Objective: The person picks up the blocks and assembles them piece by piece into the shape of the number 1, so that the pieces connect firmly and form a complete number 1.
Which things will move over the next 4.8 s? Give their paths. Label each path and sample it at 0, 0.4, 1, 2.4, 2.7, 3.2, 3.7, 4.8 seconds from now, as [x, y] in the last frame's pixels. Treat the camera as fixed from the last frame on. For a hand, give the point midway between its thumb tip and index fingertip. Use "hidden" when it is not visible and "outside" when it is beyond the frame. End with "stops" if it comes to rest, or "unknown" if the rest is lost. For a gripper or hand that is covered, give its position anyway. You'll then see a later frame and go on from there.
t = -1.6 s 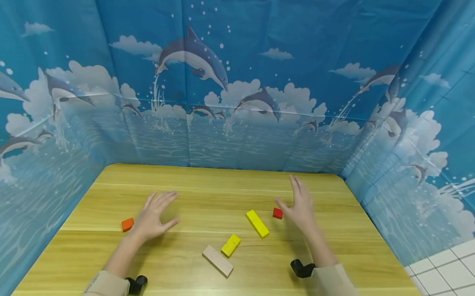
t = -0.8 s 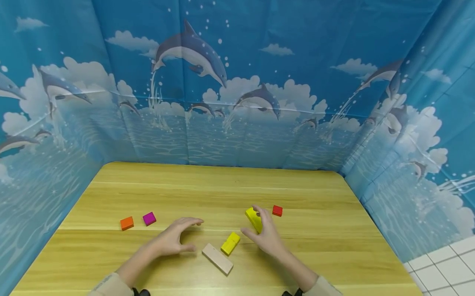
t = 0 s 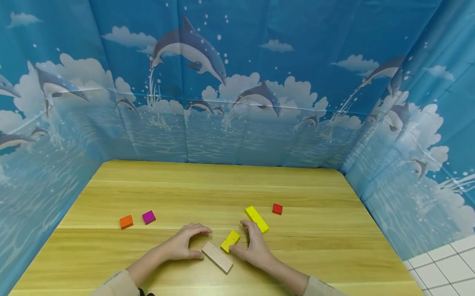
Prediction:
left hand: [216, 243] [218, 249] [219, 251] [218, 264] stops
right hand: [242, 234] [240, 240] [238, 243] [238, 242] [238, 242] [239, 242] [237, 240] [230, 242]

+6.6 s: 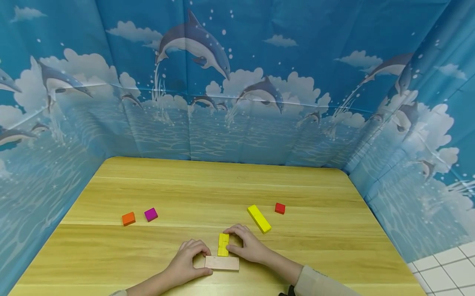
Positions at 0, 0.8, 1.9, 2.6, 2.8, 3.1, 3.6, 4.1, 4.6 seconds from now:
right hand: [232, 240] [243, 218] [267, 217] [267, 218] [267, 218] [265, 218] stops

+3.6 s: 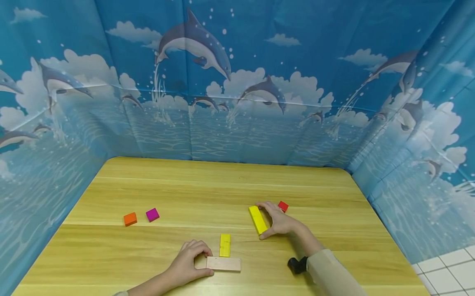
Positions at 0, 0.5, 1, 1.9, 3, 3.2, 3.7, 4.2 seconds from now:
long yellow block: [258, 220] [258, 220] [258, 220] [245, 214] [229, 215] [228, 216] stops
right hand: [264, 220] [266, 219] [265, 219] [253, 214] [236, 215] stops

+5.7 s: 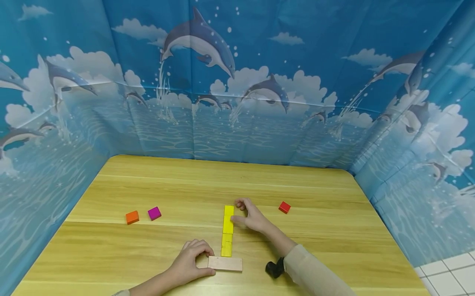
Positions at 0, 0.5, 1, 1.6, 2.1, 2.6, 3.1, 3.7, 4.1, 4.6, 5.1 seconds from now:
small red block: [284, 207] [284, 207] [284, 207] [284, 207] [284, 207] [284, 207] [284, 205] [284, 205] [283, 203] [271, 194] [254, 191]
right hand: [240, 209] [256, 200] [274, 199] [286, 199] [291, 201] [291, 205] [290, 207] [290, 207] [290, 205] [277, 195] [261, 193]

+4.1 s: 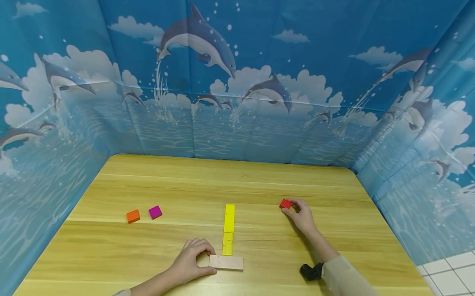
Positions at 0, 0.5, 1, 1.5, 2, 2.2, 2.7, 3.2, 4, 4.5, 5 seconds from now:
small red block: [286, 204] [273, 195] [256, 192] [244, 193] [236, 197] [235, 198] [233, 199] stops
right hand: [292, 205] [279, 195] [263, 193] [250, 194] [242, 197] stops

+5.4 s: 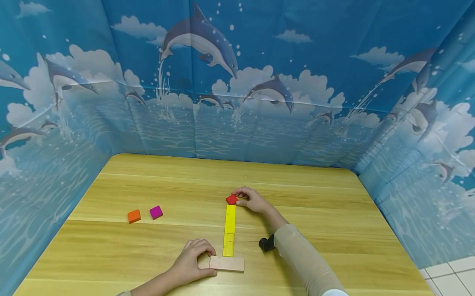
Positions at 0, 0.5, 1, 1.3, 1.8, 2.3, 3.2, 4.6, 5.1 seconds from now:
left hand: [224, 264] [224, 262] [220, 253] [213, 243] [189, 224] [161, 216] [137, 215] stops

